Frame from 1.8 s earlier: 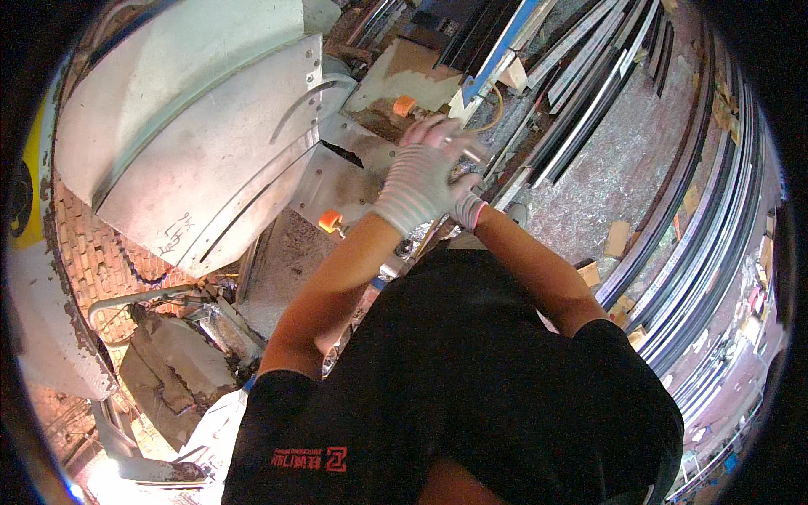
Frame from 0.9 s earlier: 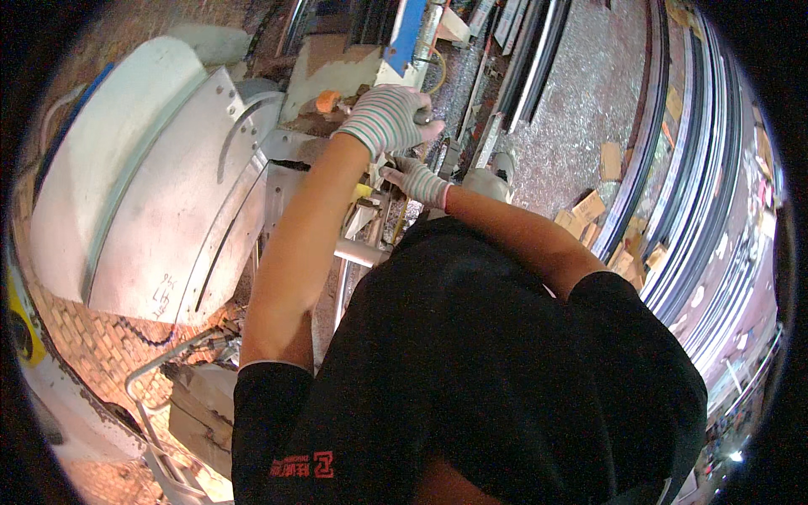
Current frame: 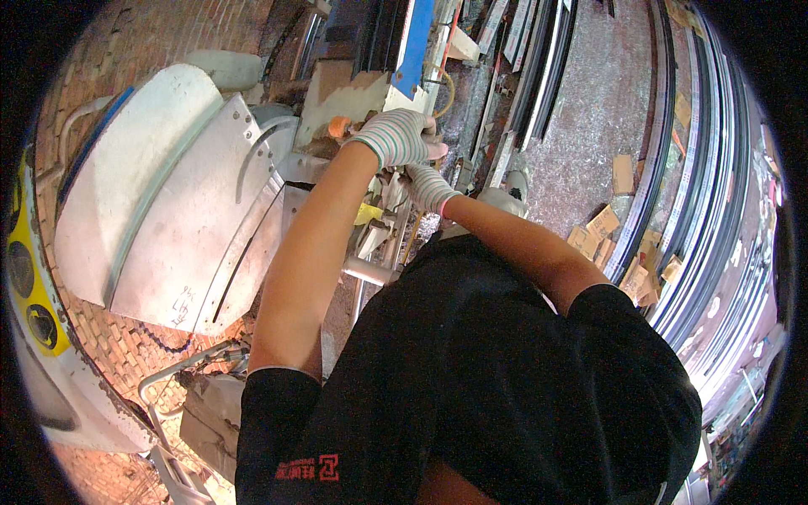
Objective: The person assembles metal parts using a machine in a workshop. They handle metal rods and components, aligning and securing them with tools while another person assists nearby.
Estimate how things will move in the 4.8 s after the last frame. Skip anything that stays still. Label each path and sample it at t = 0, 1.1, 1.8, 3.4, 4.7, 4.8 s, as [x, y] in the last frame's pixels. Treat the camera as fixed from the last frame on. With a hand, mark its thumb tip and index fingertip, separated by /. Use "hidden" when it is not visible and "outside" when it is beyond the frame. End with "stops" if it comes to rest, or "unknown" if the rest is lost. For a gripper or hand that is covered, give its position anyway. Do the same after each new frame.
right hand: [402, 181]/[400, 168] [409, 154]/[403, 145] [387, 187]/[385, 180] [410, 154]/[401, 145] [399, 186]/[399, 173] [396, 189]/[397, 174]

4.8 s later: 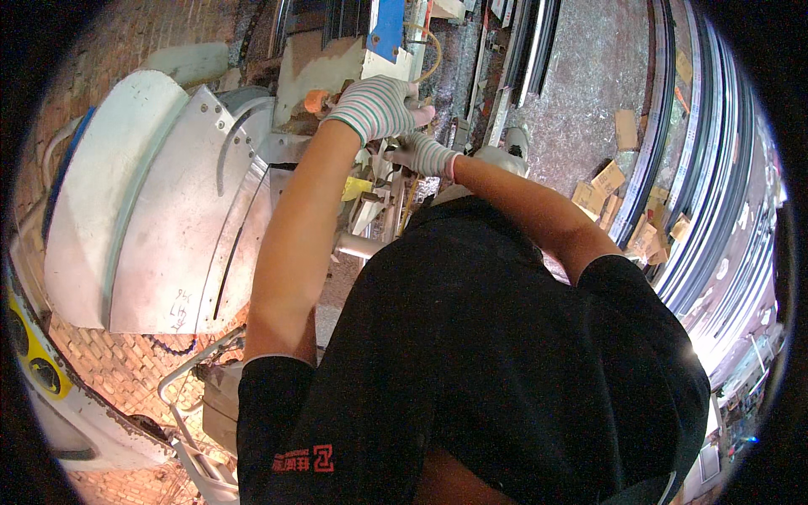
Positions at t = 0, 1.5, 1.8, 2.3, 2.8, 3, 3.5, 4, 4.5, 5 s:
right hand: [388, 156]/[388, 141] [386, 131]/[379, 120] [392, 140]/[389, 132] [379, 154]/[383, 145] [389, 146]/[388, 138] [378, 151]/[383, 150] [391, 125]/[382, 118] [380, 157]/[375, 141] [391, 127]/[383, 119] [378, 156]/[372, 143]

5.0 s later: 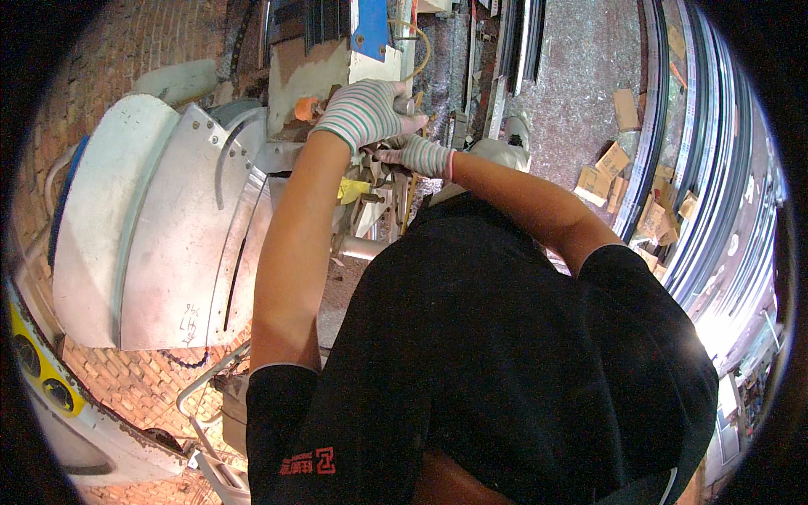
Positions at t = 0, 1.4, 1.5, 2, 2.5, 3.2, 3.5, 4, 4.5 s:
steel wrench: hidden hidden hidden hidden hidden [435, 169] [359, 181] [291, 188] [286, 195]
left hand: [424, 124]/[394, 107] [424, 124]/[392, 107] [424, 124]/[392, 107] [422, 125]/[391, 108] [423, 130]/[393, 109] [421, 127]/[407, 104] [349, 177]/[346, 159] [297, 209]/[287, 203] [337, 140]/[319, 116]
right hand: [376, 156]/[369, 144] [386, 122]/[378, 117] [385, 126]/[377, 120] [374, 154]/[372, 141] [402, 146]/[402, 139] [472, 113]/[455, 123] [345, 108]/[352, 120] [336, 171]/[334, 170] [403, 111]/[398, 114]

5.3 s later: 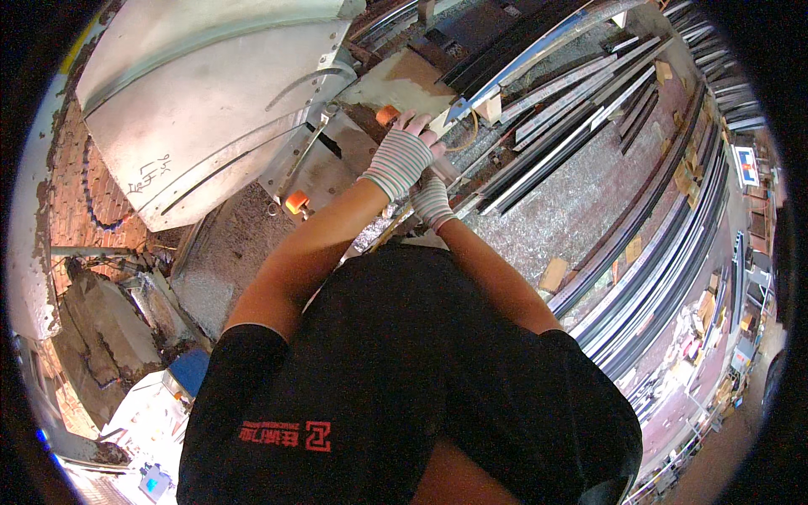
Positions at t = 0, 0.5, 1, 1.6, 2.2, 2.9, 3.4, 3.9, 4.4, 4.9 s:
left hand: [431, 153]/[436, 145] [406, 152]/[437, 138] [399, 158]/[415, 116] [401, 159]/[416, 119] [401, 160]/[416, 120] [403, 160]/[417, 121] stops
right hand: [406, 178]/[408, 158] [398, 174]/[400, 160] [397, 174]/[401, 165] [400, 172]/[399, 161] [393, 162]/[399, 156] [404, 163]/[402, 162] stops

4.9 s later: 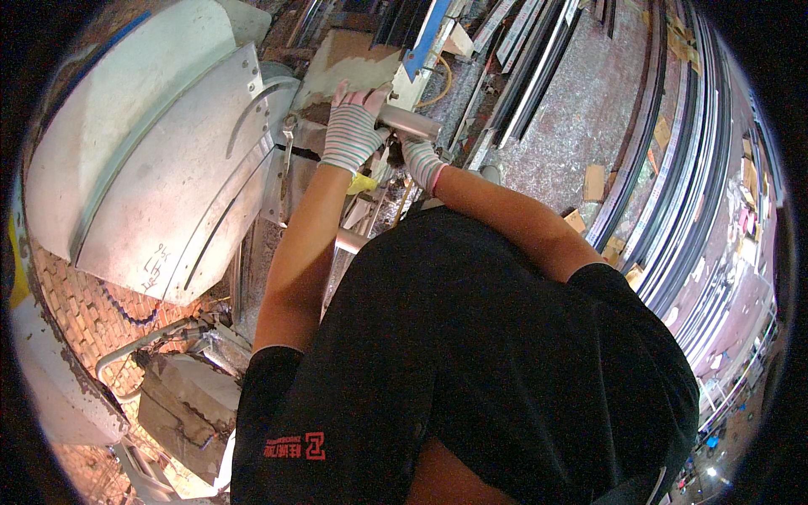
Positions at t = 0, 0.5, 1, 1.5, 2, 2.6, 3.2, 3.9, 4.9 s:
left hand: [384, 133]/[383, 89] [385, 131]/[387, 89] [386, 130]/[388, 89] [388, 129]/[391, 88] [387, 132]/[385, 89] [370, 136]/[365, 93] [353, 125]/[344, 88] [379, 136]/[380, 97] [377, 138]/[377, 99]
right hand: [394, 136]/[393, 133] [392, 129]/[389, 123] [404, 127]/[398, 126] [403, 127]/[403, 122] [396, 129]/[398, 125] [377, 142]/[376, 141] [368, 131]/[364, 134] [403, 134]/[398, 132] [405, 129]/[394, 128]

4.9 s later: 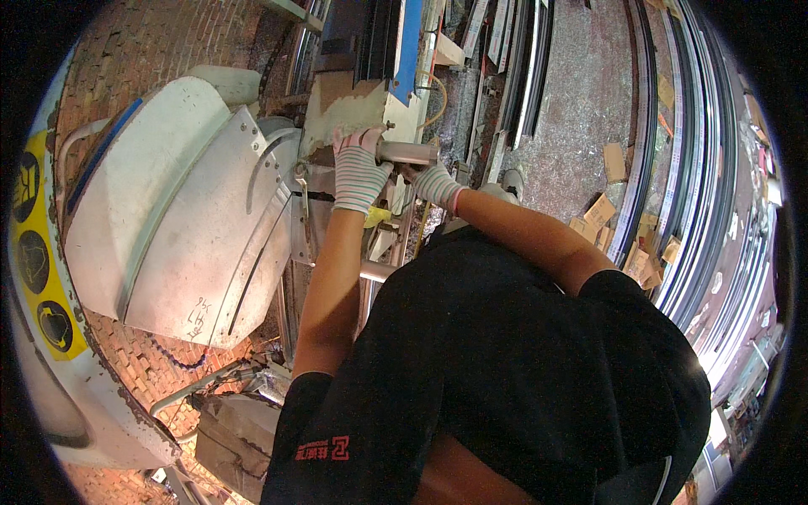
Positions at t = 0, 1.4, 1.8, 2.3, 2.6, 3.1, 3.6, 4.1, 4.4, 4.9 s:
bolt with stacked washers: hidden hidden hidden hidden hidden hidden [435, 184] [492, 129] [542, 112] [651, 88]
right hand: [418, 150]/[407, 151] [402, 169]/[405, 158] [402, 166]/[404, 152] [402, 160]/[403, 153] [403, 162]/[404, 156] [404, 151]/[398, 156] [439, 176]/[428, 183] [519, 108]/[462, 130] [571, 85]/[477, 103] [700, 70]/[577, 64]

